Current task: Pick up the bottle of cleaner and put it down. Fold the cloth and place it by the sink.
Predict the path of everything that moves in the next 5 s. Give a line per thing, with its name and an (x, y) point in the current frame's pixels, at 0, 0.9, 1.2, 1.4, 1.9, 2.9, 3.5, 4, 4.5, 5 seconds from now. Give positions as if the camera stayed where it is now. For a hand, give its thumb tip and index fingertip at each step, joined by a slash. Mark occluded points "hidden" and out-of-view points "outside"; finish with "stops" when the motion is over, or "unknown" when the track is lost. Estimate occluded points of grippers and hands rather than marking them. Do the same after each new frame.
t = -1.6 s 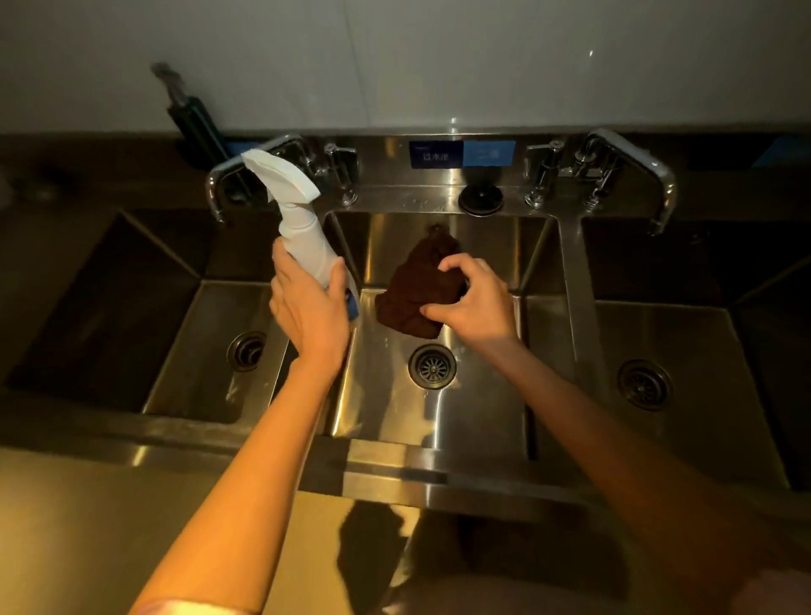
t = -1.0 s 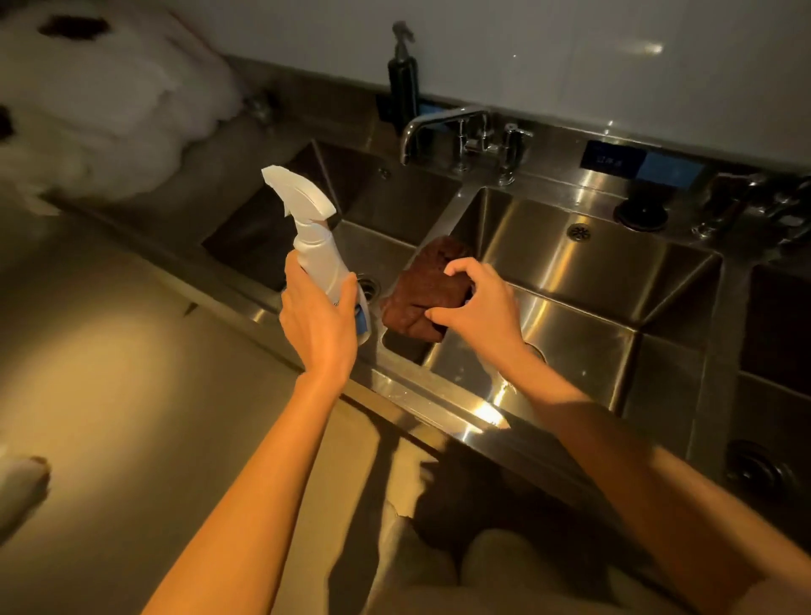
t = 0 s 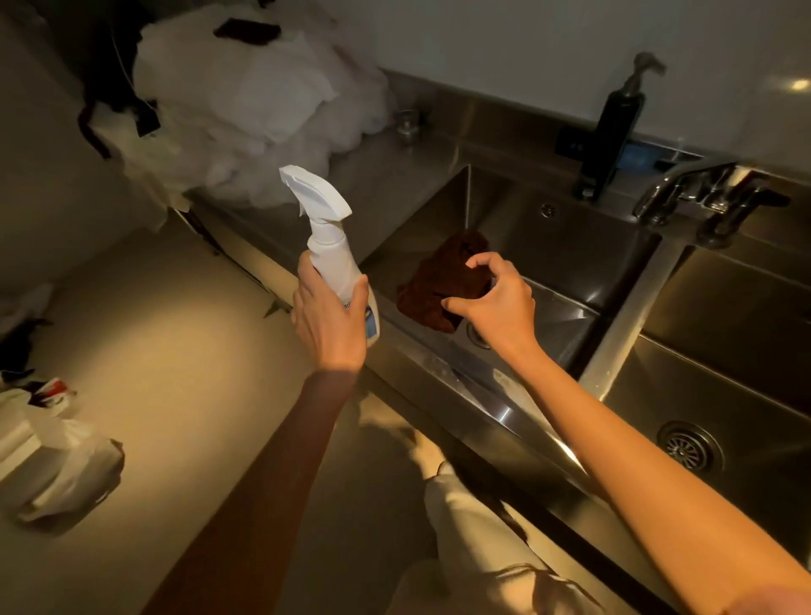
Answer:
white spray bottle of cleaner: (335, 260) (354, 154) (336, 142) (315, 137) (297, 148) (308, 162) (306, 170) (295, 164) stops
dark brown cloth: (444, 281) (442, 185) (418, 177) (392, 175) (359, 197) (358, 205) (360, 204) (360, 205) (393, 203) (462, 213)
left hand: (363, 277)/(310, 251) (373, 169)/(338, 146) (353, 158)/(324, 134) (331, 153)/(308, 130) (311, 163)/(293, 140) (319, 176)/(304, 153) (320, 185)/(300, 156) (298, 191)/(288, 166) (369, 233)/(385, 185) (436, 247)/(465, 195)
right hand: (440, 302)/(464, 266) (440, 204)/(461, 173) (415, 195)/(434, 168) (389, 191)/(407, 165) (357, 212)/(373, 186) (355, 219)/(372, 195) (357, 218)/(374, 194) (357, 220)/(374, 194) (388, 223)/(407, 194) (450, 223)/(488, 196)

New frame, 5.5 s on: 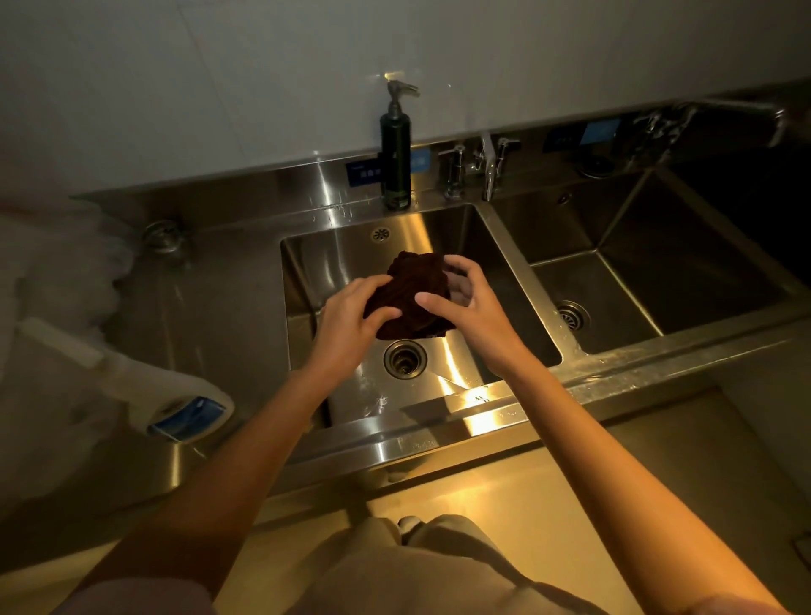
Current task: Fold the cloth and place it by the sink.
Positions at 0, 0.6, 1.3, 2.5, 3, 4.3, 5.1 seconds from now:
dark brown cloth: (411, 294) (383, 313) (399, 283) (382, 298) (388, 289) (373, 304) (401, 297)
left hand: (396, 307)/(391, 276) (373, 295)/(371, 279) (386, 291)/(361, 237) (376, 253)/(387, 240) (340, 300)/(345, 290) (364, 273)/(371, 242) (351, 276)/(352, 240)
right hand: (419, 300)/(441, 259) (383, 301)/(396, 278) (412, 258)/(396, 244) (418, 335)/(419, 317) (418, 237)/(399, 223) (422, 261)/(408, 252) (423, 243)/(412, 235)

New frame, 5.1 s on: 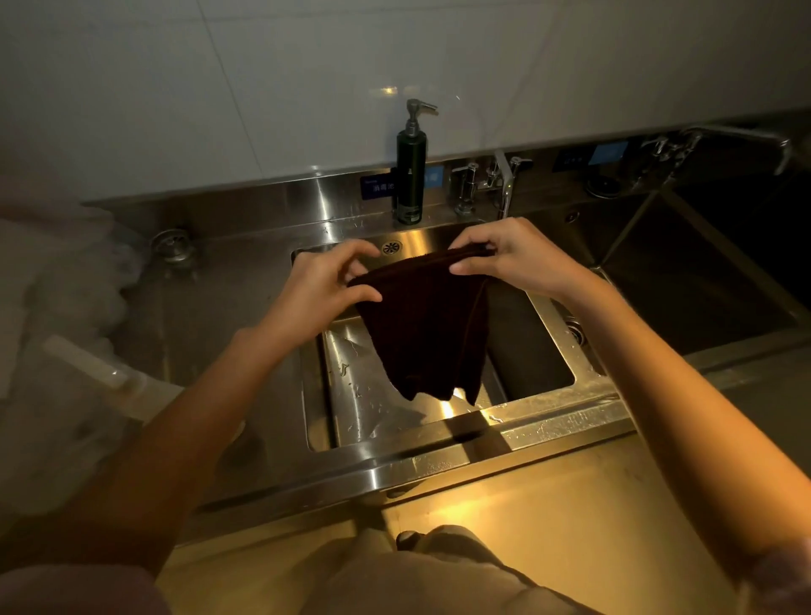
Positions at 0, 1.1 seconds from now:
dark brown cloth: (427, 320) (386, 421)
left hand: (378, 298)/(379, 261) (344, 425)/(345, 408)
right hand: (452, 267)/(440, 258) (429, 396)/(420, 379)

